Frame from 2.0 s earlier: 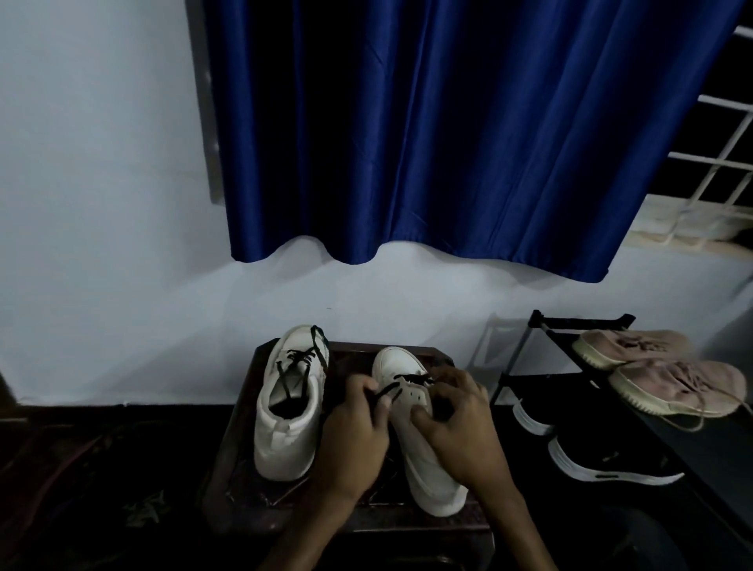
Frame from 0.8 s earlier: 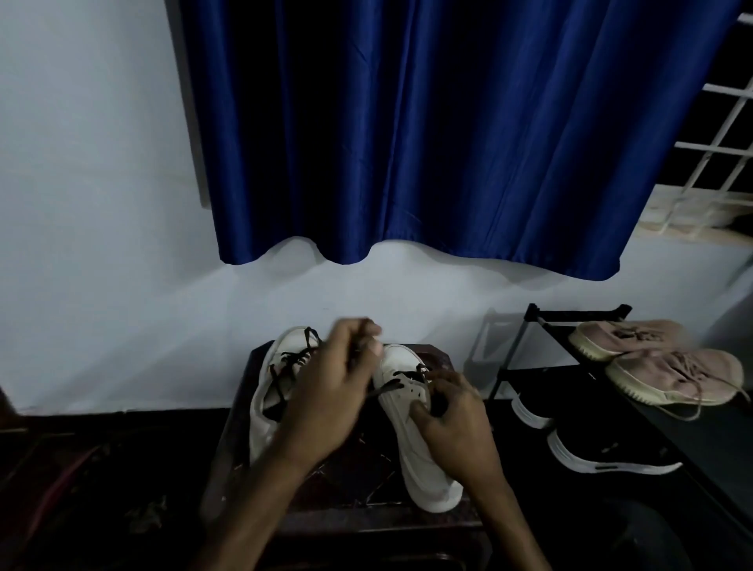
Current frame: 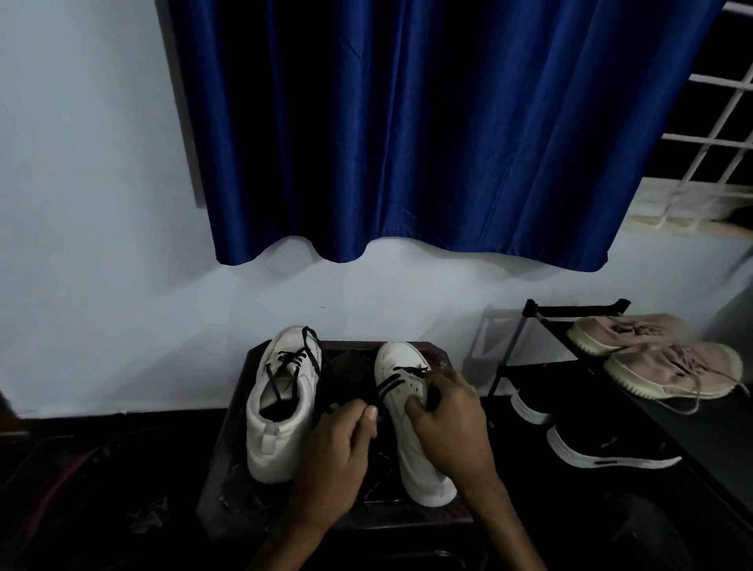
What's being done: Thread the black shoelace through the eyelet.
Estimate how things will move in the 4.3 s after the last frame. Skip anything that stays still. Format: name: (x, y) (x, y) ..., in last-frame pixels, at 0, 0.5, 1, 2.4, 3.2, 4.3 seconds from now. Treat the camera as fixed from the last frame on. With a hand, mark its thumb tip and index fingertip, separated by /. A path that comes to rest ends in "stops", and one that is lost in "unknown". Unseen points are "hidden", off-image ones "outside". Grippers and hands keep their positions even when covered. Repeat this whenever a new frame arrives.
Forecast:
white sneaker: (412, 429) (416, 432) (416, 432) (416, 432) (427, 426) (420, 427)
black shoelace: (393, 381) (358, 362) (333, 347) (376, 341) (432, 370) (432, 372)
left hand: (374, 411)/(369, 438) (385, 447)/(380, 457) (373, 438)/(374, 439) (347, 269)/(365, 278) (430, 372)/(432, 374) (421, 371)/(424, 369)
right hand: (412, 399)/(429, 407) (355, 379)/(364, 364) (354, 362)/(357, 352) (379, 295)/(379, 303) (454, 373)/(466, 394) (451, 371)/(450, 397)

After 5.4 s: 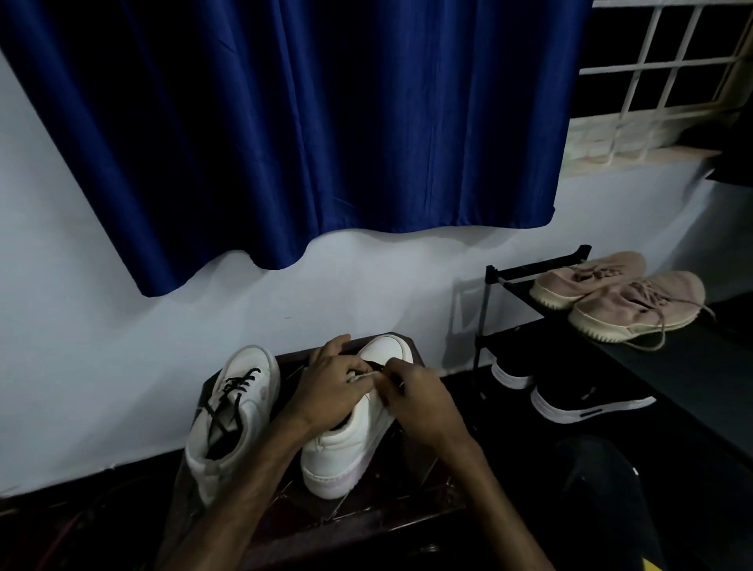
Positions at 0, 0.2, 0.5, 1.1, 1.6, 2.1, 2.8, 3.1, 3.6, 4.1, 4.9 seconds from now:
white sneaker: (358, 421) (361, 421) (362, 421) (359, 423) (359, 421) (358, 419) (356, 420) (357, 420) (357, 420) (356, 422) (339, 422)
black shoelace: (376, 367) (389, 386) (388, 383) (379, 371) (375, 369) (372, 370) (372, 369) (377, 379) (378, 378) (375, 375) (354, 353)
left hand: (378, 378)/(377, 375) (371, 385)/(380, 375) (377, 388)/(379, 377) (386, 383)/(379, 375) (386, 387)/(372, 349) (391, 386)/(358, 343) (386, 386)/(352, 348) (381, 386)/(352, 351) (381, 388)/(352, 353) (382, 381)/(351, 364) (281, 303)/(292, 331)
right hand: (371, 373)/(387, 391) (405, 411)/(416, 430) (389, 380)/(408, 392) (376, 377)/(394, 388) (379, 377)/(395, 386) (382, 383)/(397, 386) (379, 385)/(389, 384) (418, 430)/(426, 420) (425, 442)/(428, 433) (388, 408)/(400, 415) (406, 216)/(392, 211)

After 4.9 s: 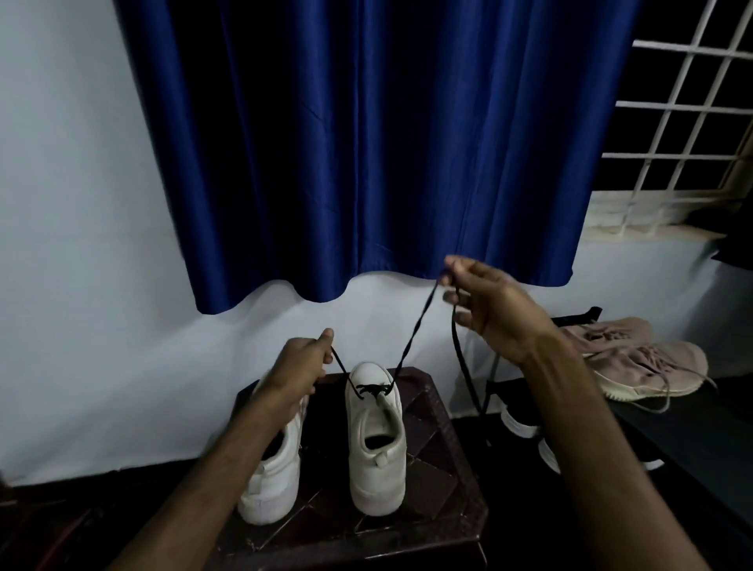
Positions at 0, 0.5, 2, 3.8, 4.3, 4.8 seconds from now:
black shoelace: (393, 379) (404, 357) (367, 388) (370, 412) (326, 408) (345, 422)
left hand: (331, 328)/(336, 354) (407, 291)/(424, 319) (352, 396)/(352, 412) (361, 426)/(361, 435) (199, 382)/(203, 415) (253, 418)/(224, 474)
right hand: (453, 269)/(441, 263) (433, 222)/(441, 192) (366, 390)/(368, 393) (389, 420)/(405, 389) (391, 421)/(411, 395) (389, 419)/(412, 392)

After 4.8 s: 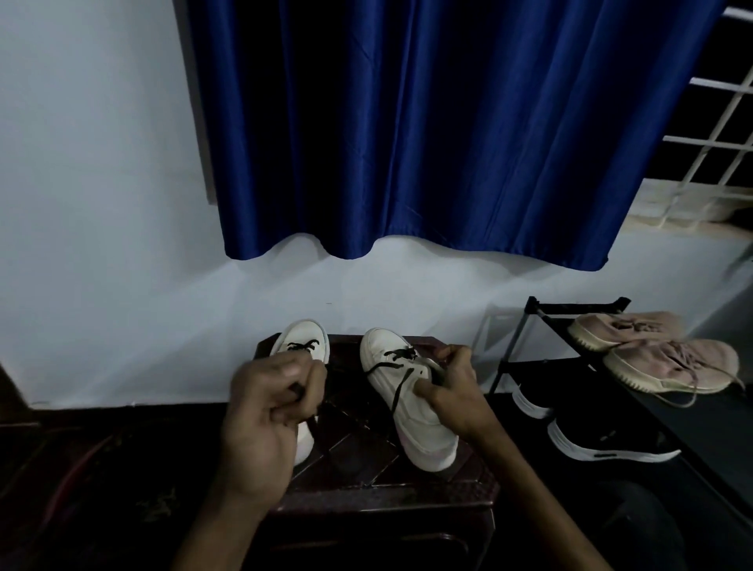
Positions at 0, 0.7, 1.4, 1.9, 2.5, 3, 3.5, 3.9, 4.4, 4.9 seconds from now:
white sneaker: (411, 400) (414, 398) (414, 398) (414, 398) (414, 398) (414, 398) (414, 398) (421, 403) (427, 404) (429, 399)
black shoelace: (400, 371) (409, 354) (398, 354) (374, 352) (400, 345) (348, 285) (382, 353) (400, 355) (415, 354) (424, 353)
left hand: (310, 355)/(273, 408) (374, 434)/(368, 441) (371, 437)/(369, 439) (373, 433)/(363, 443) (360, 292)/(361, 272) (277, 296)/(291, 298) (386, 288)/(406, 297) (385, 325)/(391, 350) (414, 355)/(405, 345) (423, 348)/(401, 339)
right hand: (414, 382)/(438, 359) (343, 379)/(349, 359) (321, 368)/(331, 382) (363, 287)/(356, 289) (365, 278)/(357, 280) (414, 272)/(404, 274) (391, 303)/(402, 291) (428, 376)/(418, 356) (436, 353)/(434, 367) (449, 354)/(441, 363)

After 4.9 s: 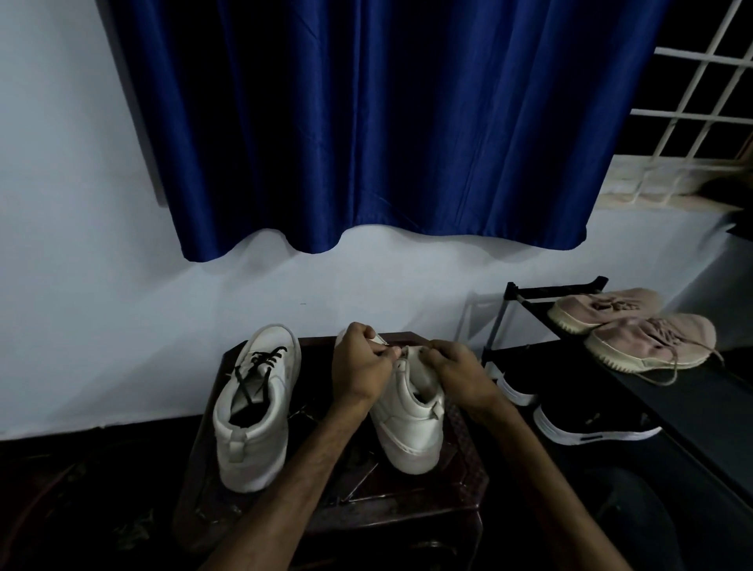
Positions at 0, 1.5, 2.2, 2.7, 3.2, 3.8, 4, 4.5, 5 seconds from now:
white sneaker: (404, 404) (371, 408) (376, 403) stops
black shoelace: (399, 352) (388, 356) (382, 355) (378, 354) (379, 354) (375, 352) (381, 366) (380, 366) (378, 356)
left hand: (398, 347)/(374, 339) (401, 370)/(379, 359) (377, 371)/(366, 363) (374, 365)/(354, 365) (375, 365)/(355, 365) (380, 366)/(355, 367) (377, 365)/(353, 367) (375, 364)/(352, 368) (374, 360)/(350, 362)
right hand: (425, 351)/(416, 362) (398, 380)/(397, 378) (389, 377)/(395, 392) (381, 372)/(389, 384) (382, 364)/(397, 377) (378, 363)/(388, 372) (420, 445)/(428, 452) (406, 407)/(405, 413) (386, 371)/(396, 376)

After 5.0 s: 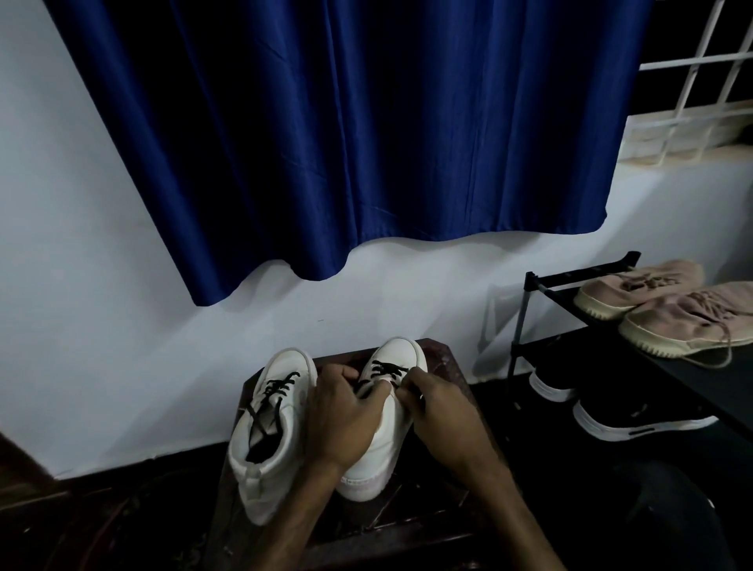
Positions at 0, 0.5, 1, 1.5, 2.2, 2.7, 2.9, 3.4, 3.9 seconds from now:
black shoelace: (389, 372) (384, 369) (382, 370) (397, 321) (426, 311) (420, 378) (394, 369) (383, 365) (376, 369)
left hand: (383, 379)/(362, 381) (350, 383)/(357, 397) (340, 348)/(343, 348) (400, 214)/(424, 235) (373, 251)/(376, 263) (387, 319)/(371, 326) (390, 380)/(370, 389) (363, 375)/(369, 398) (360, 381)/(369, 390)
right hand: (399, 387)/(410, 391) (409, 371)/(415, 362) (442, 322)/(437, 326) (397, 178)/(391, 131) (432, 217)/(434, 218) (403, 296)/(396, 310) (398, 328)/(392, 341) (398, 351)/(392, 361) (373, 381)/(379, 380)

